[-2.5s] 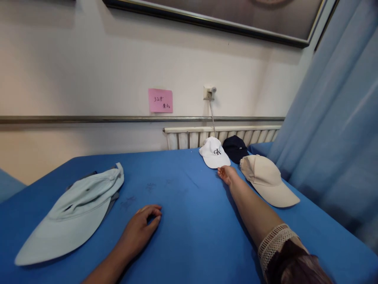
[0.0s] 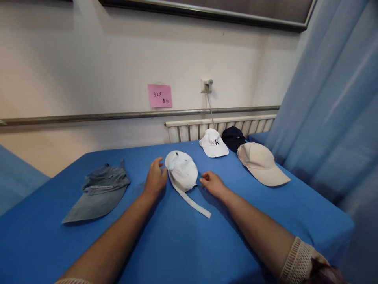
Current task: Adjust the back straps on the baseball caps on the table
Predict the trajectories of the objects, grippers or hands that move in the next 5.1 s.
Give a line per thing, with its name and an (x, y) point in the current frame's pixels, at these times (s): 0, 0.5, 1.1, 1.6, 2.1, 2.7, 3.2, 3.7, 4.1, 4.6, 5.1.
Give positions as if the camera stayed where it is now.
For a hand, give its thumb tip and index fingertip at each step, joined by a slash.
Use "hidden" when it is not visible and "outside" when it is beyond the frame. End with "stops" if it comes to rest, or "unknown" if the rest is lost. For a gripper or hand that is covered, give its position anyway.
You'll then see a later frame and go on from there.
pale blue baseball cap: (182, 170) (181, 170) (181, 171) (179, 174) (178, 175) (177, 177) (177, 176) (176, 176) (176, 176) (175, 178) (175, 179)
left hand: (164, 167)/(164, 159) (187, 203)/(186, 204) (177, 193)/(177, 192) (167, 196)/(167, 192) (170, 188)/(168, 192) (164, 188)/(164, 188) (177, 199)/(180, 199) (173, 224)/(176, 220) (170, 195)/(167, 199) (170, 190)/(167, 194) (173, 192)/(170, 195)

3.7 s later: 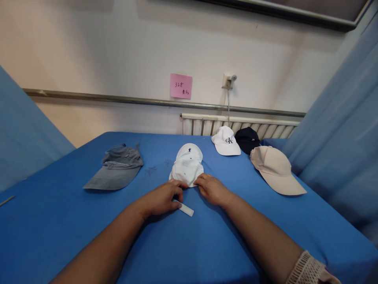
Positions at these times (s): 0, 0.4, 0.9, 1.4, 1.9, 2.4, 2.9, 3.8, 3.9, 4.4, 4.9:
left hand: (180, 208)/(184, 205) (182, 181)/(178, 184) (182, 176)/(178, 179) (184, 178)/(180, 181) (186, 182)/(182, 183) (187, 182)/(182, 183) (184, 177)/(180, 180) (187, 183)/(186, 181) (187, 183)/(186, 182) (188, 185)/(188, 186) (188, 187)/(187, 188)
right hand: (200, 188)/(192, 186) (200, 186)/(194, 185) (194, 193)/(191, 190) (192, 204)/(187, 196) (191, 204)/(187, 202) (192, 201)/(188, 202) (200, 180)/(197, 178) (199, 181)/(196, 178) (199, 182)/(196, 179) (197, 185)/(194, 180) (197, 188)/(193, 185)

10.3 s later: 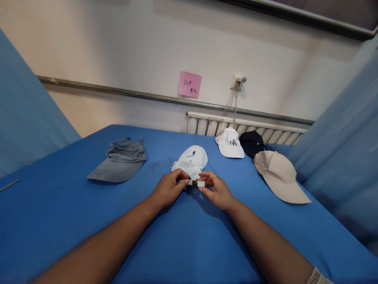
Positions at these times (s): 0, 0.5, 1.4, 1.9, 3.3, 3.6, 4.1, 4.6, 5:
left hand: (189, 181)/(188, 182) (189, 187)/(188, 189) (195, 187)/(194, 188) (193, 187)/(194, 189) (192, 183)/(185, 181) (191, 185)/(186, 183) (194, 188)/(194, 179) (194, 188)/(194, 185) (195, 185)/(201, 181)
right hand: (200, 188)/(199, 176) (205, 178)/(205, 182) (196, 192)/(196, 189) (196, 191)/(198, 187) (193, 193)/(192, 182) (195, 187)/(193, 184) (198, 184)/(196, 182) (201, 182)/(198, 181) (201, 181)/(199, 179)

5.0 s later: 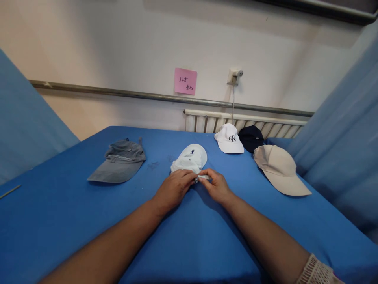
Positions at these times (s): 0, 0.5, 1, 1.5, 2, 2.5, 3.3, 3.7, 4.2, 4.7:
pale blue baseball cap: (190, 161) (189, 158) (188, 160) (189, 161) (189, 161) (191, 161) (192, 163) (191, 162) (194, 163) (194, 168)
left hand: (194, 182)/(200, 178) (190, 177)/(194, 172) (189, 180)/(192, 171) (191, 181)/(195, 175) (191, 183)/(195, 178) (195, 184)/(195, 182) (194, 182)/(194, 182) (193, 183)/(196, 183) (180, 180)/(182, 176) (188, 183)/(187, 178)
right hand: (200, 178)/(198, 176) (191, 182)/(190, 171) (196, 180)/(192, 174) (194, 180)/(191, 175) (197, 177)/(194, 178) (200, 176)/(199, 178) (210, 171)/(207, 171) (201, 171)/(197, 181) (203, 173)/(205, 170) (199, 178)/(204, 175)

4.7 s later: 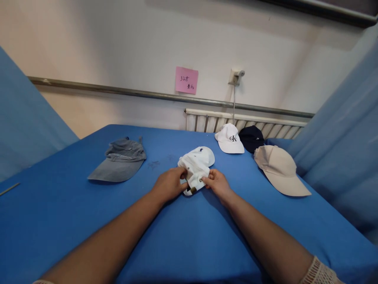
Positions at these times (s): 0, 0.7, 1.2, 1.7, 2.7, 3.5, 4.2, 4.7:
pale blue baseball cap: (196, 167) (192, 166) (187, 163) (186, 163) (189, 164) (186, 167) stops
left hand: (189, 182)/(187, 178) (168, 175)/(175, 171) (188, 180)/(193, 176) (182, 172)/(183, 172) (186, 177)/(186, 181) (183, 178)/(181, 183) (183, 175)/(178, 181) (185, 179)/(179, 184)
right hand: (200, 178)/(205, 175) (199, 177)/(205, 177) (201, 174)/(203, 177) (184, 181)/(188, 171) (190, 177)/(193, 183) (192, 191)/(188, 191) (194, 185)/(189, 186) (193, 186)/(187, 187)

